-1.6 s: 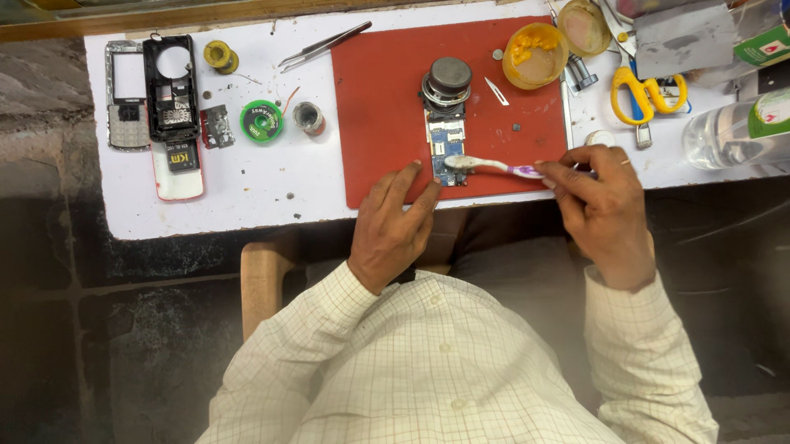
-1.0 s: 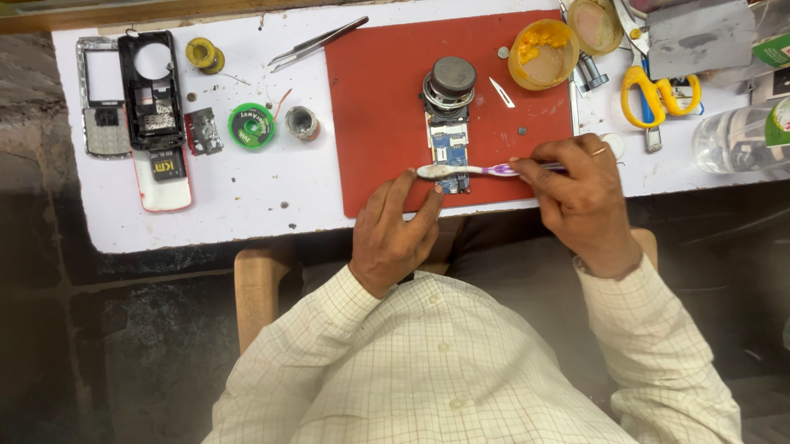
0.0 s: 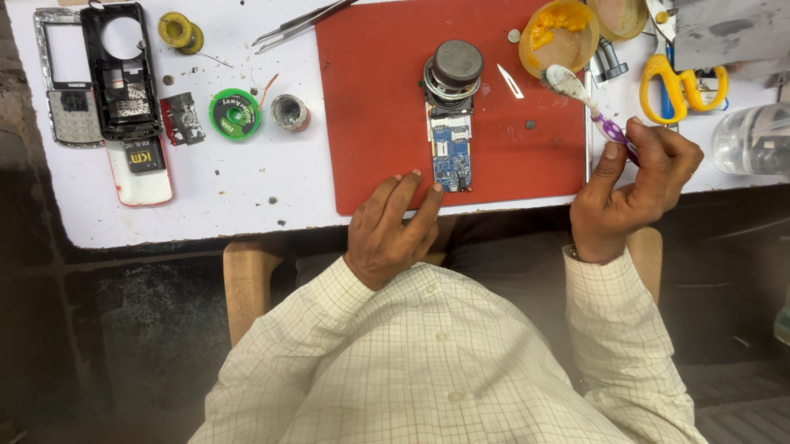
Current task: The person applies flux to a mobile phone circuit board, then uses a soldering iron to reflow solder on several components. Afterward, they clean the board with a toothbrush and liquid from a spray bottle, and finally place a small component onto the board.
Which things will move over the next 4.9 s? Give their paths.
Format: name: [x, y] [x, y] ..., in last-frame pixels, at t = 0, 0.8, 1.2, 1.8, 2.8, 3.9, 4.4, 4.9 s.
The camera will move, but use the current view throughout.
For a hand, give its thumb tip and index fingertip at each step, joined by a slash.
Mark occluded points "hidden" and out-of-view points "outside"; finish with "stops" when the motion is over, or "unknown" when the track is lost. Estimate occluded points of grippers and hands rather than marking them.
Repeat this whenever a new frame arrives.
purple and white toothbrush: [606, 126] [519, 120] [466, 96] [363, 51] [614, 83] stops
blue phone circuit board with round speaker: [451, 126] [451, 126] [433, 117] [354, 88] stops
tiny square chip: [530, 125] [530, 125] [530, 125] [530, 125] [530, 125] [445, 142] [439, 142] [435, 144]
left hand: [424, 206]/[437, 184] [442, 194]/[426, 175] [427, 183]/[412, 154] [359, 156]/[340, 132] [362, 169]/[352, 154] stops
right hand: [618, 127]/[634, 111] [520, 122]/[505, 112] [468, 94]/[456, 86] [386, 65]/[372, 65] [562, 119]/[569, 107] [451, 145]/[456, 138] [450, 151]/[447, 133] [440, 148]/[440, 136]

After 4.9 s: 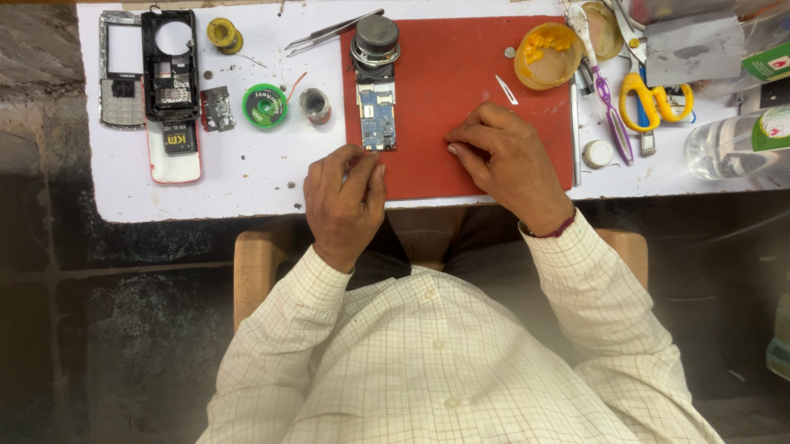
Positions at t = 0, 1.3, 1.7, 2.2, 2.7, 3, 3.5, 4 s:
left hand: [379, 166]/[375, 155] [431, 175]/[426, 165] [430, 176]/[425, 165] stops
right hand: [453, 148]/[453, 137] [453, 142]/[455, 135] [439, 135]/[454, 140] [448, 124]/[459, 138] [473, 120]/[481, 131] [468, 142]/[471, 129] [445, 139]/[448, 130] [464, 134]/[454, 120]

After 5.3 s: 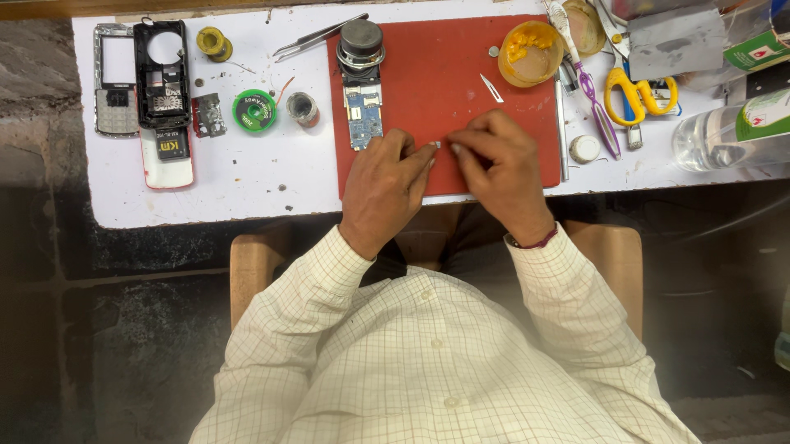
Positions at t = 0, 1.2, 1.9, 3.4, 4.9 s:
steel scalpel blade: [491, 89] [559, 69] [528, 54] [536, 61] [455, 148]
right hand: [456, 134]/[450, 123] [568, 79]/[570, 76] [548, 56]/[543, 53] [553, 63]/[547, 58] [471, 142]/[471, 136]

